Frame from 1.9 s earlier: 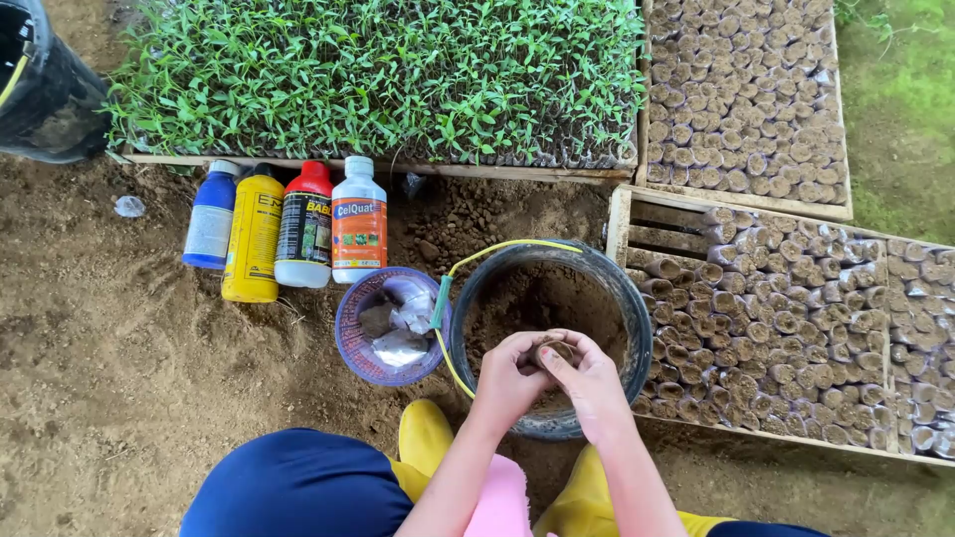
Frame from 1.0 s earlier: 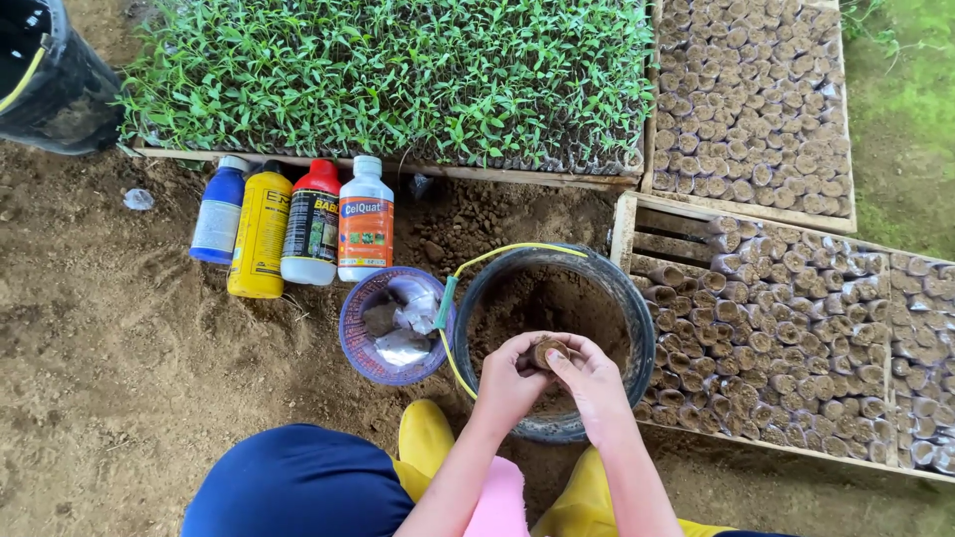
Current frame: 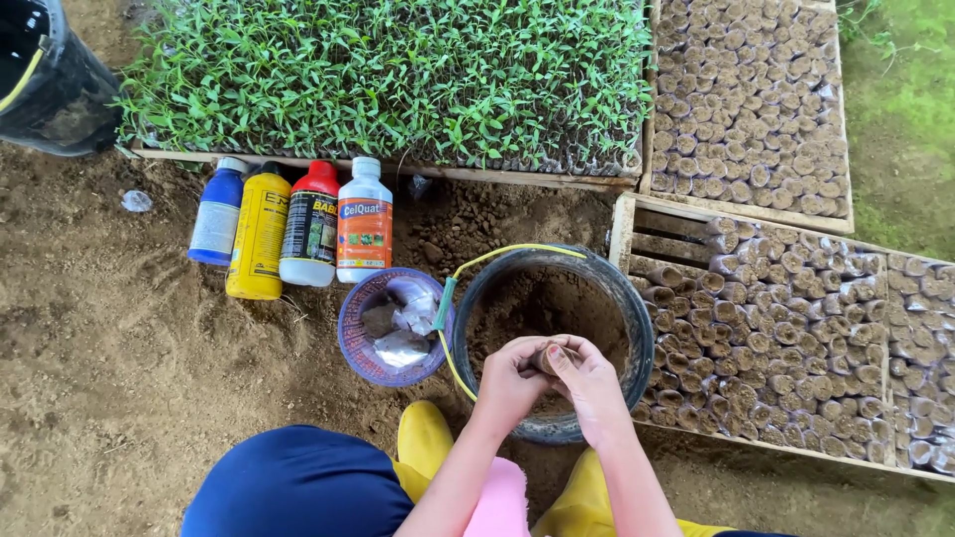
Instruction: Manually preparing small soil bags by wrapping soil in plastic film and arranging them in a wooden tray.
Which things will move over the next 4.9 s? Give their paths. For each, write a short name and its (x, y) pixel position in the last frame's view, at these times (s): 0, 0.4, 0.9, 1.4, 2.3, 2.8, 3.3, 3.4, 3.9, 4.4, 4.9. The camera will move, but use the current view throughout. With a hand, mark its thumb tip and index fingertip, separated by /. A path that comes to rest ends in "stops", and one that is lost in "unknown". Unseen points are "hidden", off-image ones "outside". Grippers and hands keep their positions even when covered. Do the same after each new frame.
small soil-filled plastic bag: (549, 359) (550, 357) (548, 351) (555, 359) (585, 365) (583, 359) (587, 368) (611, 359) (676, 308) (712, 258) (685, 264)
left hand: (551, 376)/(562, 345) (553, 374)/(563, 345) (558, 370)/(556, 326) (557, 368)/(552, 319) (581, 373)/(605, 349) (579, 367)/(596, 343) (555, 383)/(563, 341) (556, 386)/(560, 348) (551, 345)/(519, 372) (527, 344)/(506, 372) (536, 353)/(512, 373)
right hand: (551, 351)/(553, 344) (556, 347)/(551, 340) (551, 353)/(550, 338) (549, 362)/(555, 340) (577, 362)/(581, 348) (577, 357)/(577, 341) (582, 361)/(585, 356) (606, 352)/(611, 344) (658, 305)/(662, 302) (702, 257)/(704, 255) (677, 260)/(673, 259)

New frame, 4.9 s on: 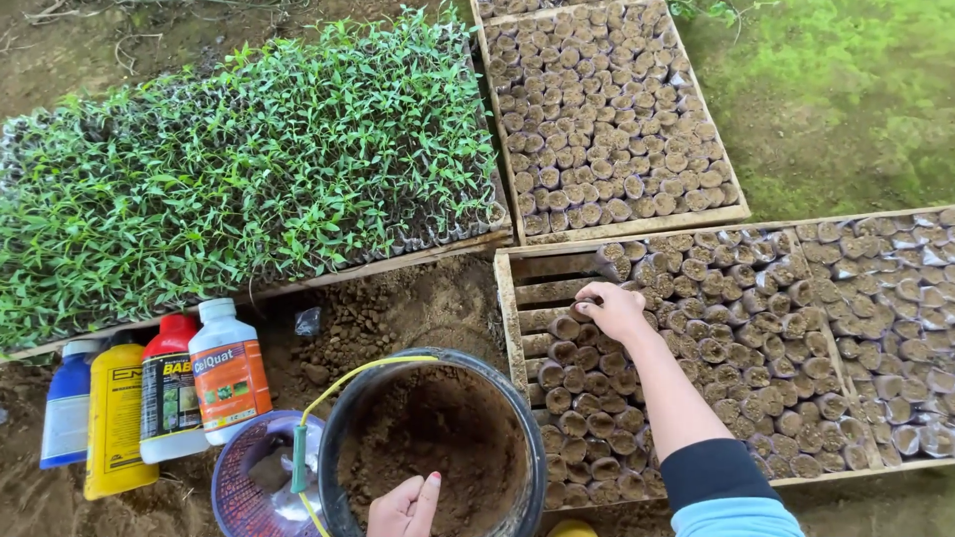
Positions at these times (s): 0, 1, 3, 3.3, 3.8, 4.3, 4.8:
small clear plastic soil bag: hidden hidden (269, 522) (448, 507) (425, 491) (425, 492) (420, 498)
left hand: (435, 475)/(407, 513) (456, 490)/(441, 497) outside (407, 500)/(436, 488) (411, 497)/(417, 493) (410, 498)/(396, 498) (410, 515)/(408, 524)
right hand: (580, 304)/(577, 303) (593, 286)/(583, 287) (286, 534)/(278, 520) (452, 521)/(456, 495) (429, 497)/(440, 473) (443, 497)/(441, 495) (436, 506)/(434, 505)

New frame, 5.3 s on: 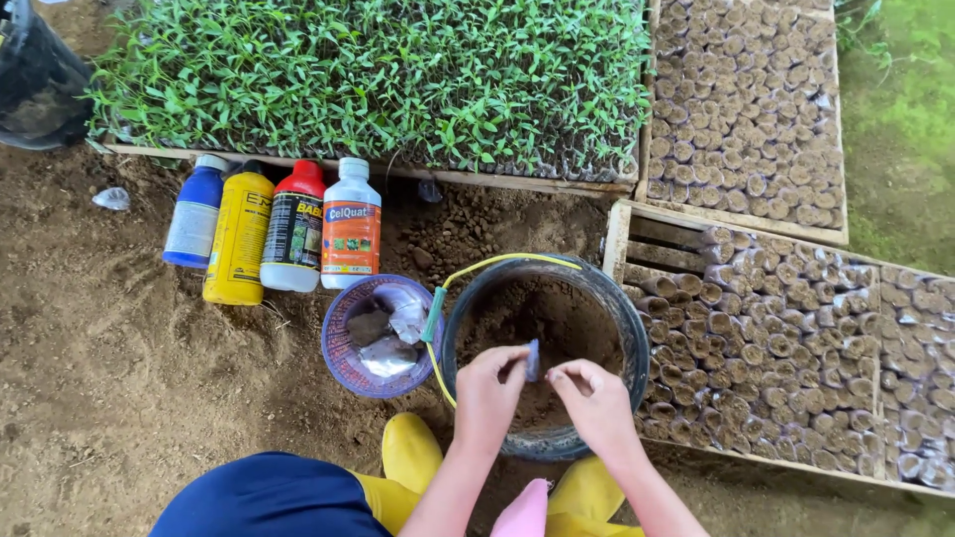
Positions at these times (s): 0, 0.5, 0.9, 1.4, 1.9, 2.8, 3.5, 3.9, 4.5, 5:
small clear plastic soil bag: (531, 361) (512, 365) (515, 373) (518, 381) (518, 374) stops
left hand: (524, 365)/(532, 353) (501, 373)/(518, 360) (506, 380)/(518, 371) (509, 394)/(525, 376) (508, 383)/(518, 364) (504, 391)/(520, 369) (505, 388)/(520, 371) stops
right hand: (554, 378)/(546, 379) (526, 412)/(518, 403) (536, 392)/(531, 380) (539, 388)/(521, 370) (532, 393)/(525, 374) (537, 389)/(517, 371) (524, 415)/(516, 404) (535, 391)/(525, 372) (533, 382)/(521, 357) (522, 379)/(521, 380)

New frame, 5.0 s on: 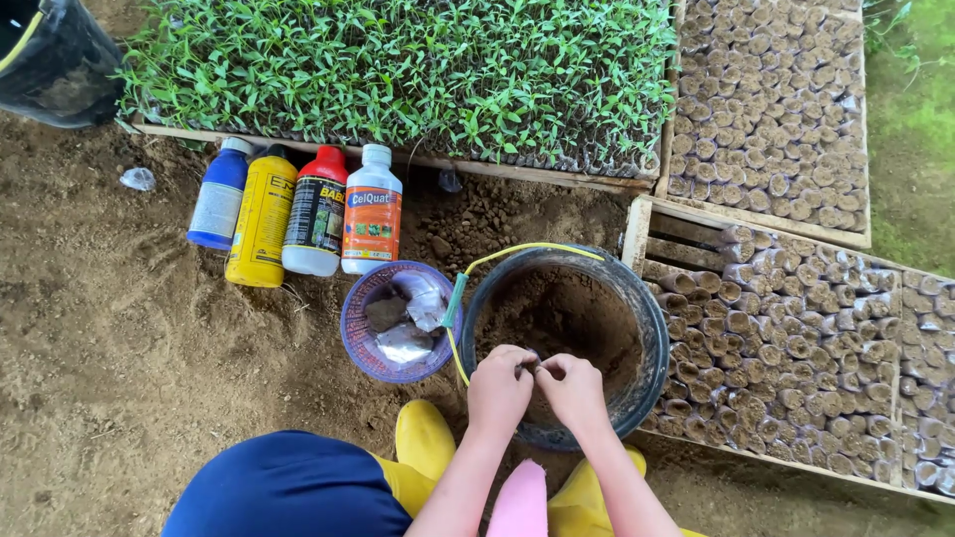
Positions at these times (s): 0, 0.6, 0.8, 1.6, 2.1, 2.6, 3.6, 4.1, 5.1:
right hand: (539, 369)/(537, 370) (548, 366)/(537, 368) (540, 392)/(535, 372) (536, 369)/(533, 353) (554, 362)/(549, 347) (537, 363)/(533, 359) (540, 384)/(535, 371) (537, 369)/(532, 350) (535, 403)/(530, 397)

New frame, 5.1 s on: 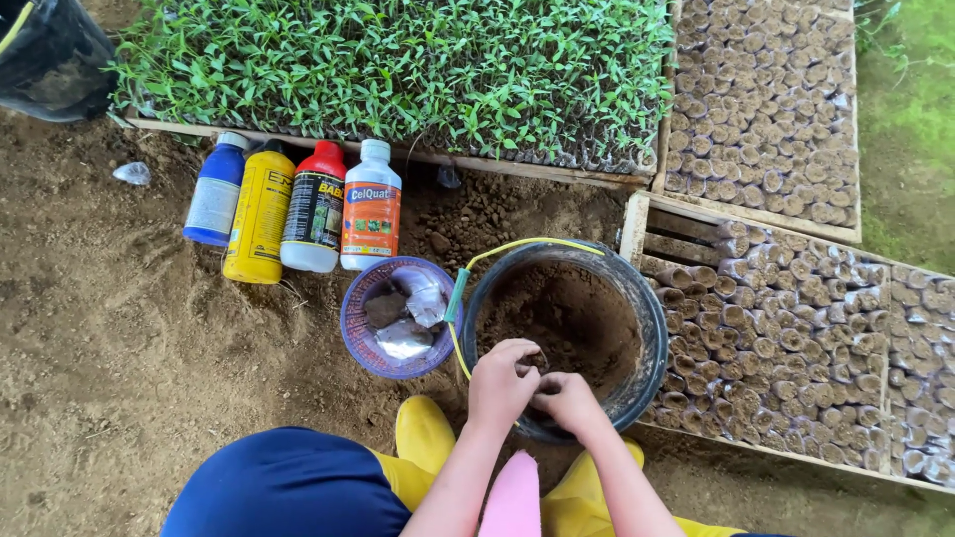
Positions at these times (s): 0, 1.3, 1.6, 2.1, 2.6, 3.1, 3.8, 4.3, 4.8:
small clear plastic soil bag: (533, 362) (538, 362) (542, 364) (539, 361) (518, 359) (519, 360) (511, 357) (568, 363) (546, 340)
left hand: (525, 374)/(539, 350) (542, 371)/(546, 347) (544, 371)/(548, 348) (535, 367)/(542, 347) (510, 370)/(523, 347) (511, 369)/(516, 350) (504, 369)/(508, 345) (548, 389)/(582, 343) (553, 357)/(551, 325)
right hand: (535, 399)/(529, 393) (549, 351)/(553, 342) (546, 355)/(553, 351) (550, 358)/(558, 347) (527, 400)/(521, 386) (532, 365)/(529, 348) (507, 358)/(515, 345) (572, 371)/(570, 326) (579, 366)/(582, 364)

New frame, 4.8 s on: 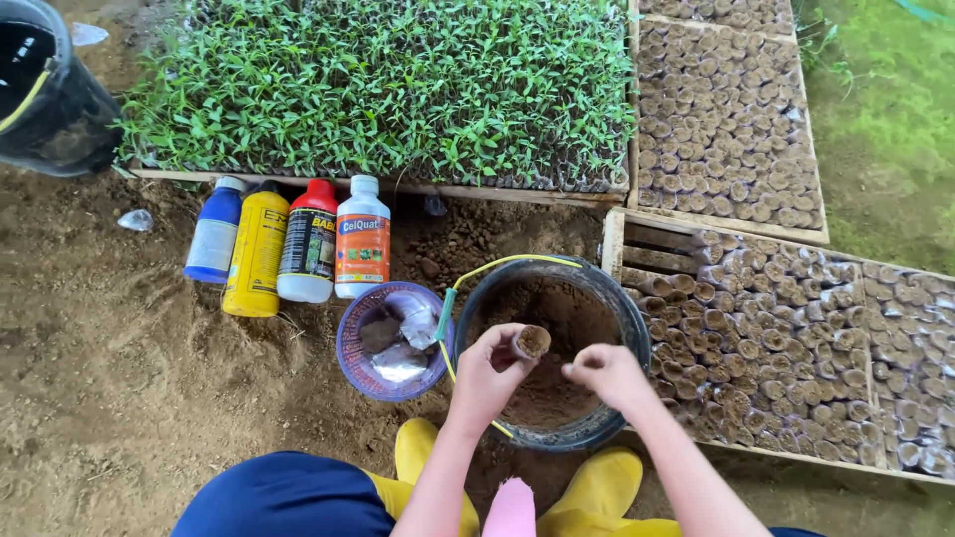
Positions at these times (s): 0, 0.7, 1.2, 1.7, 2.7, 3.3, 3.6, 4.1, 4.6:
small clear plastic soil bag: (528, 345) (520, 368) (541, 374) (546, 372) (532, 360) (544, 369) (548, 376) stops
left hand: (536, 360)/(532, 330) (533, 379)/(532, 354) (544, 393)/(550, 365) (550, 389)/(559, 362) (537, 374)/(535, 345) (553, 383)/(551, 353) (558, 390)/(561, 363) stops
right hand: (566, 371)/(569, 369) (539, 400)/(517, 389) (571, 379)/(570, 364) (568, 369)/(550, 360) (520, 420)/(518, 411) (577, 366)/(572, 341) (578, 380)/(555, 362) (548, 373)/(556, 344) (561, 358)/(554, 343)

